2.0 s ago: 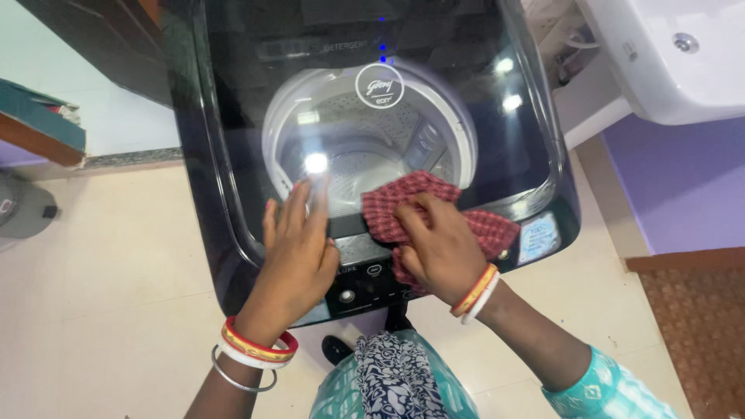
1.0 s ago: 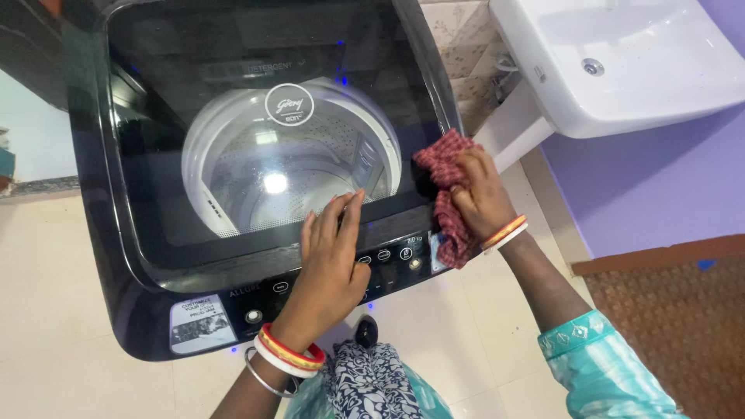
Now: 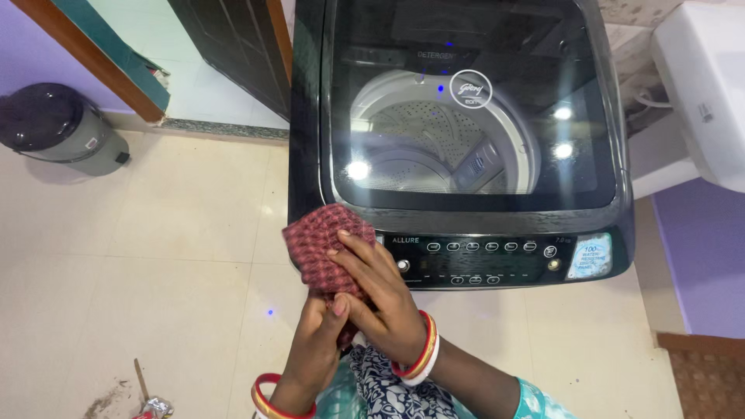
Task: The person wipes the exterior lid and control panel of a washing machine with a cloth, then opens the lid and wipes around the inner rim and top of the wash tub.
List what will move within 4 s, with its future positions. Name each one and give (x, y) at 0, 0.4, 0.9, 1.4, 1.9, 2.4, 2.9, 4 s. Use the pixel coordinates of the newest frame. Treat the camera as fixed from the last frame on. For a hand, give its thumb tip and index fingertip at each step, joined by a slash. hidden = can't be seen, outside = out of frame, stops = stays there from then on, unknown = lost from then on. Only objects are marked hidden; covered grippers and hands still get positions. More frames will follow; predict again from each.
red checkered cloth: (328, 250) (429, 294) (581, 260) (547, 262) (680, 101) outside outside outside
black-framed glass washing machine lid: (468, 99) (468, 99) (468, 99) (529, 92) outside outside outside outside
left hand: (340, 289)/(344, 258) (435, 304)/(438, 292) (540, 272)/(552, 244) (491, 249)/(498, 236) (643, 55)/(663, 49) outside outside outside
right hand: (352, 289)/(348, 244) (421, 322)/(453, 254) (561, 274)/(607, 253) (523, 280)/(527, 267) (563, 118)/(603, 118) outside outside outside

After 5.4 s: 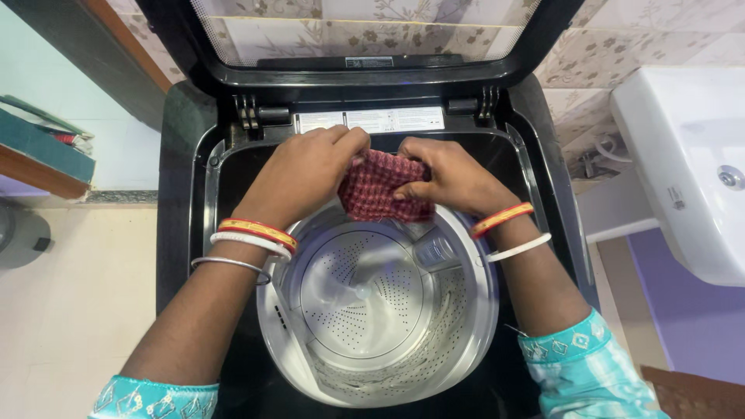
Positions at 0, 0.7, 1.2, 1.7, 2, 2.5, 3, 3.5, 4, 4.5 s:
red checkered cloth: (384, 186) (373, 125) (352, 126) (420, 141) (353, 142) (437, 146) (354, 174) (245, 210) (429, 186) (342, 199)
left hand: (351, 159)/(357, 147) (353, 135)/(360, 117) (315, 155)/(309, 125) (385, 197)/(383, 156) (322, 192)/(310, 140) (389, 194)/(392, 141) (314, 238)/(304, 192) (252, 311)/(239, 254) (348, 272)/(349, 220) (306, 260)/(307, 223)
right hand: (399, 194)/(407, 163) (403, 134)/(398, 119) (321, 146)/(364, 110) (424, 168)/(427, 128) (326, 178)/(341, 149) (422, 170)/(436, 152) (320, 206)/(346, 187) (260, 248)/(249, 232) (391, 200)/(426, 191) (333, 229)/(339, 202)

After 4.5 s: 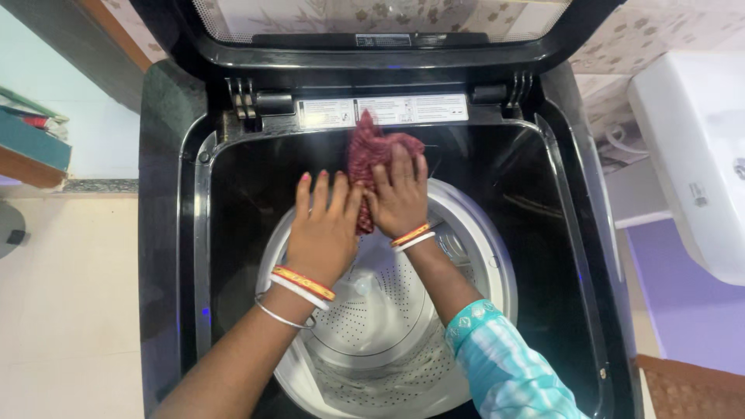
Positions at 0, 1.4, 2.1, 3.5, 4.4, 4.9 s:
red checkered cloth: (378, 157) outside outside outside outside outside
left hand: (343, 222)/(345, 181) outside outside outside outside outside
right hand: (366, 189)/(376, 160) outside outside outside outside outside

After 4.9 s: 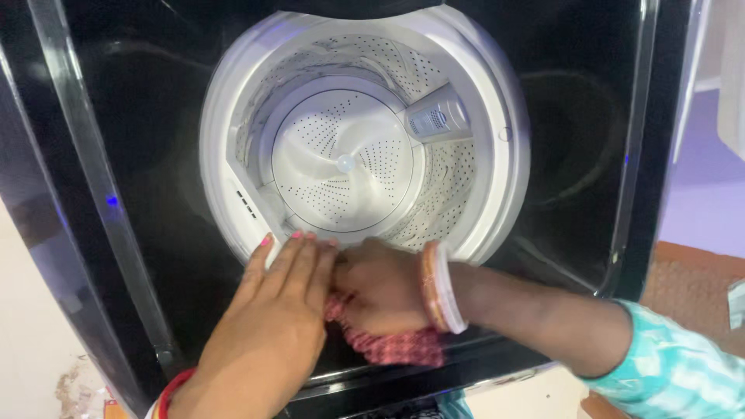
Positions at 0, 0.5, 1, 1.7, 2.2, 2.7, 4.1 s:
red checkered cloth: (384, 335) (529, 256) (507, 218) (496, 286) (359, 333) (431, 276) (562, 191)
left hand: (307, 316)/(322, 244) (376, 322)/(412, 259) (463, 273)/(460, 222) (370, 338)/(362, 279) (297, 350)/(291, 283) (311, 329)/(307, 265) (478, 292)/(472, 231)
right hand: (355, 309)/(356, 298) (510, 243)/(480, 252) (509, 249)/(479, 224) (511, 284)/(455, 262) (413, 352)/(357, 356) (475, 277)/(424, 276) (590, 225)/(559, 218)

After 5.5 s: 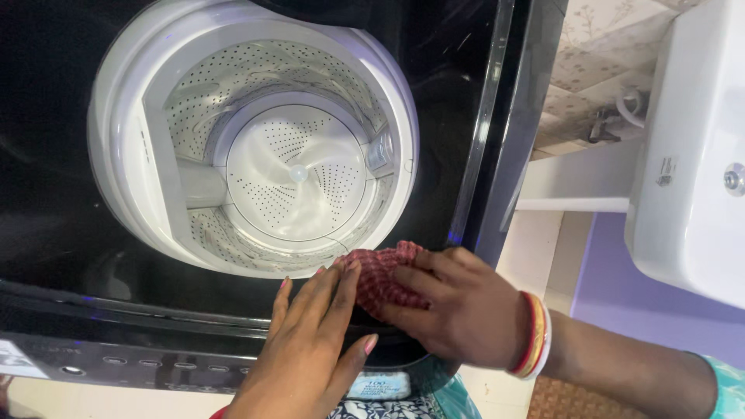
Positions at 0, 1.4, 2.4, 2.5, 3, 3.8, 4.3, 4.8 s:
red checkered cloth: (387, 277) (401, 188) (352, 245) (366, 255) (344, 246) (160, 299) (282, 277) (273, 272)
left hand: (370, 340)/(348, 266) (345, 332)/(330, 264) (343, 300)/(330, 240) (337, 310)/(327, 243) (237, 280)/(244, 225) (123, 291)/(152, 256) (214, 251)/(226, 226) (202, 228)/(200, 213)
right hand: (411, 334)/(375, 305) (401, 236)/(394, 215) (356, 311)/(312, 267) (410, 311)/(352, 281) (344, 295)/(316, 256) (138, 270)/(129, 249) (244, 301)/(249, 283) (237, 312)/(239, 293)

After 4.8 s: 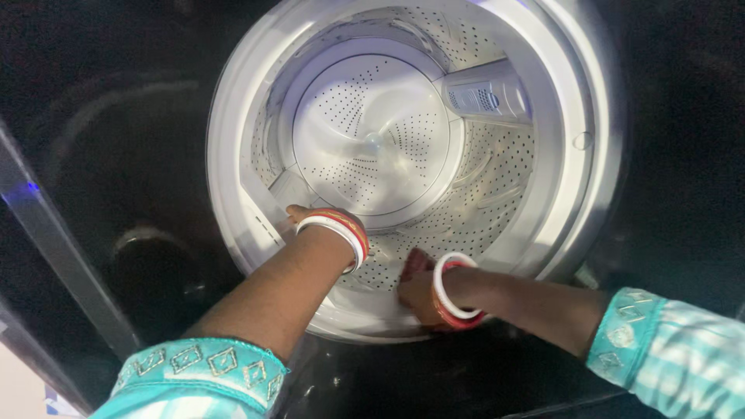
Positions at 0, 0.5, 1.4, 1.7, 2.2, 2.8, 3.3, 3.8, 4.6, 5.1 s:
red checkered cloth: (419, 274) (344, 289) (311, 281) (299, 279) (303, 292) (327, 226) (361, 274) (323, 234) (232, 188) (215, 162)
left hand: (348, 256)/(332, 240) (326, 222)/(326, 202) (307, 170)/(291, 154) (294, 173)/(284, 162) (307, 230)/(295, 204) (297, 171)/(247, 135) (304, 202)/(283, 169) (299, 148)/(254, 117) (343, 192)/(276, 136) (322, 138)/(234, 75)
right hand: (406, 325)/(394, 305) (384, 326)/(344, 318) (265, 272)/(240, 247) (344, 320)/(309, 302) (335, 291)/(290, 280) (264, 273)/(260, 248) (373, 266)/(342, 282) (303, 297)/(296, 288) (269, 238)/(259, 178) (280, 140)/(252, 108)

